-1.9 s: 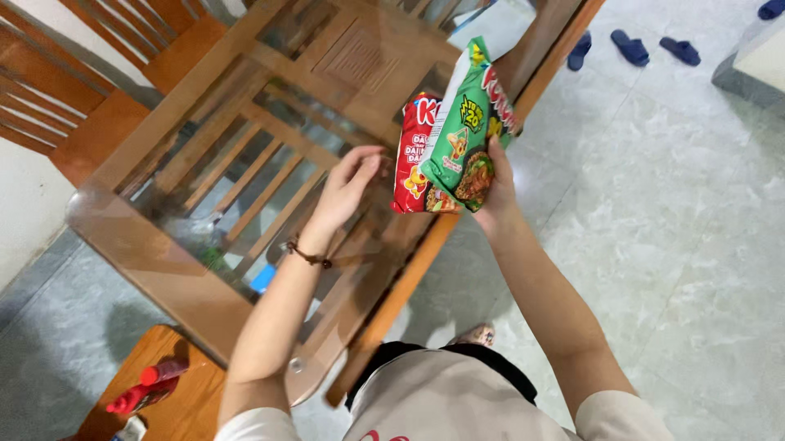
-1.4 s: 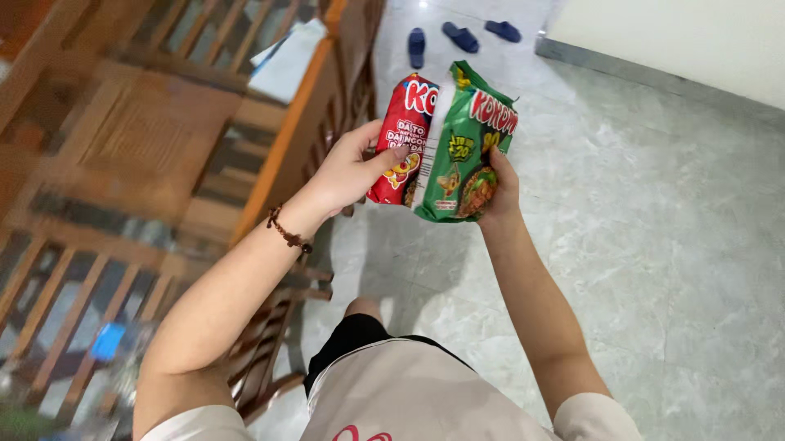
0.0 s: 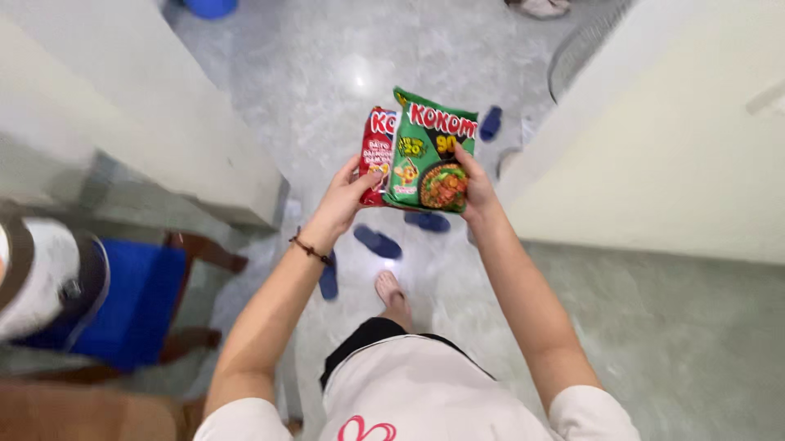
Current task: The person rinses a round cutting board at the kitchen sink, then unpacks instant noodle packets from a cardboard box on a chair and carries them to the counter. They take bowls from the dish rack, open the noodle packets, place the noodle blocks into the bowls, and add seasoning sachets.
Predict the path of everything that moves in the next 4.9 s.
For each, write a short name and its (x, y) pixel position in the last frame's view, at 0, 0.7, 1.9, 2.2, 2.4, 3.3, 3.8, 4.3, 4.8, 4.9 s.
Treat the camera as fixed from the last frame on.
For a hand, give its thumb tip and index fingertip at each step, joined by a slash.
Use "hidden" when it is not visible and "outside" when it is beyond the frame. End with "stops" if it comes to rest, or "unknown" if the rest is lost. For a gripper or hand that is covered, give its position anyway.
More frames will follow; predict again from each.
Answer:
red Kokomi noodle packet: (380, 156) outside outside outside outside outside outside hidden hidden hidden
green Kokomi noodle packet: (430, 154) outside outside outside outside outside outside hidden hidden hidden
left hand: (377, 169)/(378, 153) outside outside outside outside outside outside outside outside outside
right hand: (456, 139)/(428, 138) outside outside outside outside outside outside outside outside outside

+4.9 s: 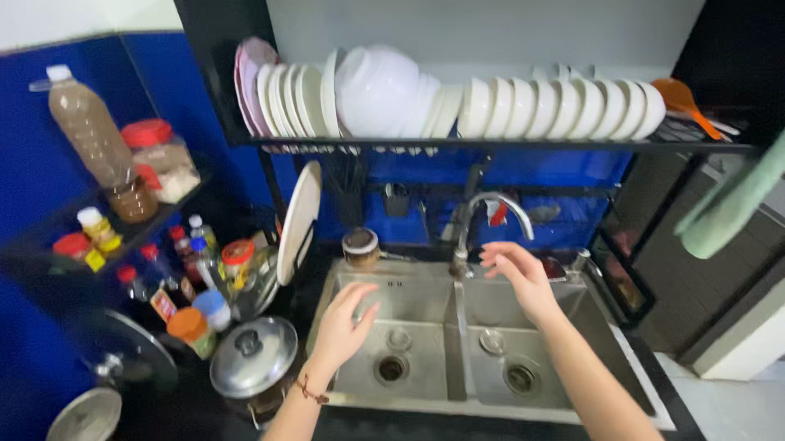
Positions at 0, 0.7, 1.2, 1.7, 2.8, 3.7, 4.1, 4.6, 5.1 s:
large white ribbed bowl: (375, 92) (377, 93) (377, 97) (379, 96) (386, 85) (483, 79) (531, 70) stops
left hand: (375, 307)/(375, 288) (382, 146)/(378, 104) (389, 153)/(374, 73) (391, 148)/(375, 70) (383, 144)/(401, 71) (453, 130)/(503, 60) (494, 127)/(566, 47) (496, 119)/(562, 41) (486, 116)/(560, 47)
right hand: (497, 255)/(487, 245) (444, 92)/(439, 88) (432, 115)/(425, 114) (436, 113)/(427, 117) (444, 102)/(434, 112) (551, 85)/(528, 67) (598, 87)/(577, 69) (586, 74)/(563, 111) (552, 90)/(565, 99)

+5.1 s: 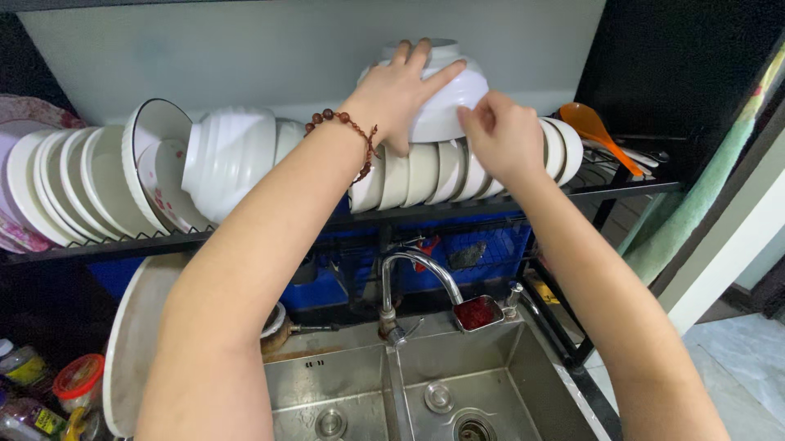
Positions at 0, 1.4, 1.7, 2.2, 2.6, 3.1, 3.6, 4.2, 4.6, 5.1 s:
large white ribbed bowl: (427, 92) (419, 90) (386, 111) stops
white ribbed bowl: (231, 159) (231, 159) (231, 159) (238, 166) (222, 157) (227, 143) (223, 128) (181, 272) (355, 352) (381, 329)
smaller white bowl: (290, 137) (290, 137) (290, 137) (290, 137) (290, 137) (290, 137) (290, 137) (290, 137) (290, 137) (280, 170)
left hand: (389, 149)/(461, 63) (409, 124)/(430, 41) (269, 134)/(237, 83) (290, 176)/(223, 118) (282, 166)/(203, 113) (290, 156)/(216, 103) (295, 159)/(227, 74) (159, 358)/(90, 226) (281, 357)/(276, 288) (311, 208)/(280, 135)
right hand: (461, 115)/(478, 124) (452, 122)/(446, 66) (414, 142)/(408, 102) (307, 195)/(292, 161) (317, 197)/(305, 166) (320, 199)/(309, 170) (334, 187)/(322, 155) (358, 212)/(359, 158) (402, 322)/(390, 312) (430, 315)/(422, 310)

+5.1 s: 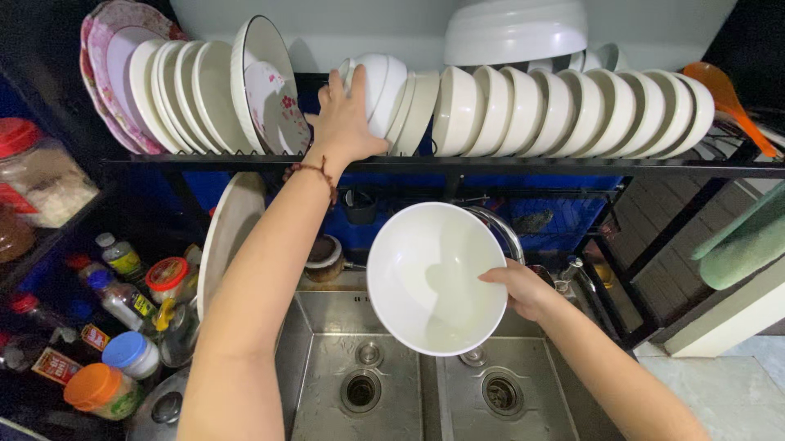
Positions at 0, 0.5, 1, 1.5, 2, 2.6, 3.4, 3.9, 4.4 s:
white ribbed bowl: (437, 279) (430, 271) (427, 270) (438, 269) (427, 287) (367, 302) outside hidden hidden
smaller white bowl: (373, 98) (356, 90) (355, 85) (354, 38) (230, 311) outside hidden hidden hidden
left hand: (383, 149)/(362, 66) (371, 129)/(332, 56) (349, 103)/(324, 57) (339, 84)/(318, 6) (188, 376)/(156, 337) outside outside unknown
right hand: (484, 275)/(475, 269) (477, 271)/(470, 264) (475, 270)/(466, 264) (484, 272)/(475, 268) (469, 302)/(461, 299) (406, 310)/(399, 309) outside unknown

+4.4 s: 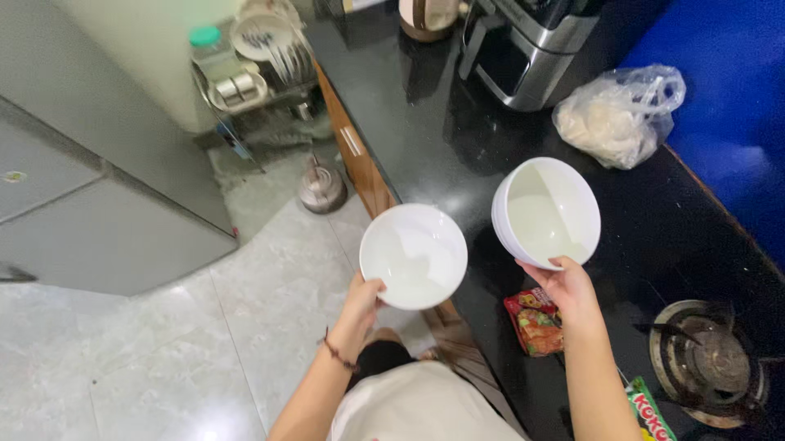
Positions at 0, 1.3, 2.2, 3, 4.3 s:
white ribbed bowl: (546, 214) (531, 240) (528, 235) (509, 227) hidden
smaller white bowl: (413, 256) (431, 184) (434, 176) (429, 153) hidden
left hand: (383, 286)/(384, 264) (398, 192)/(408, 183) (405, 186)/(412, 175) (411, 166)/(405, 134) outside
right hand: (550, 257)/(541, 242) (522, 279)/(526, 271) (534, 267)/(526, 271) (558, 324)/(563, 322) unknown

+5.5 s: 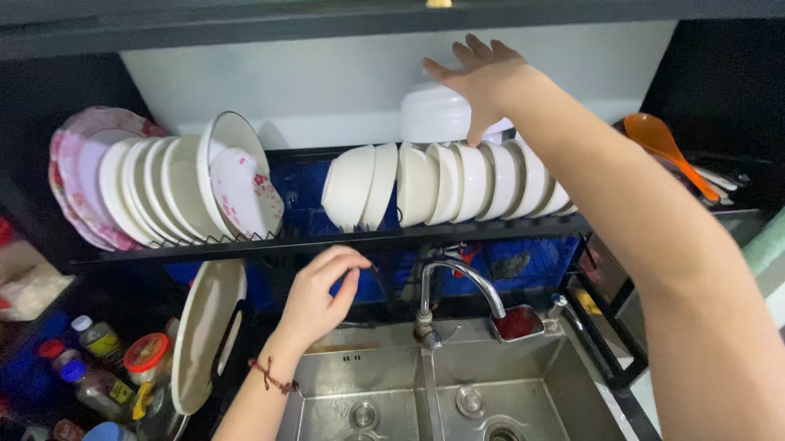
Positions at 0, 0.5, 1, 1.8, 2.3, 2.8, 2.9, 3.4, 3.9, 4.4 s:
large white ribbed bowl: (451, 110) (431, 101) (340, 119) (308, 170) (307, 178) (281, 209) (281, 209) (281, 209) hidden hidden
left hand: (356, 271)/(362, 265) (341, 261)/(349, 257) (318, 282)/(326, 278) (298, 297)/(305, 294) (324, 327)/(330, 319) (327, 440)/(325, 430) outside outside outside outside
right hand: (483, 147)/(427, 61) (471, 146)/(422, 67) (413, 143)/(336, 92) (393, 174)/(299, 170) (353, 151)/(296, 168) (342, 203)/(291, 185) (319, 228)/(268, 207) (248, 345)/(192, 330) outside outside

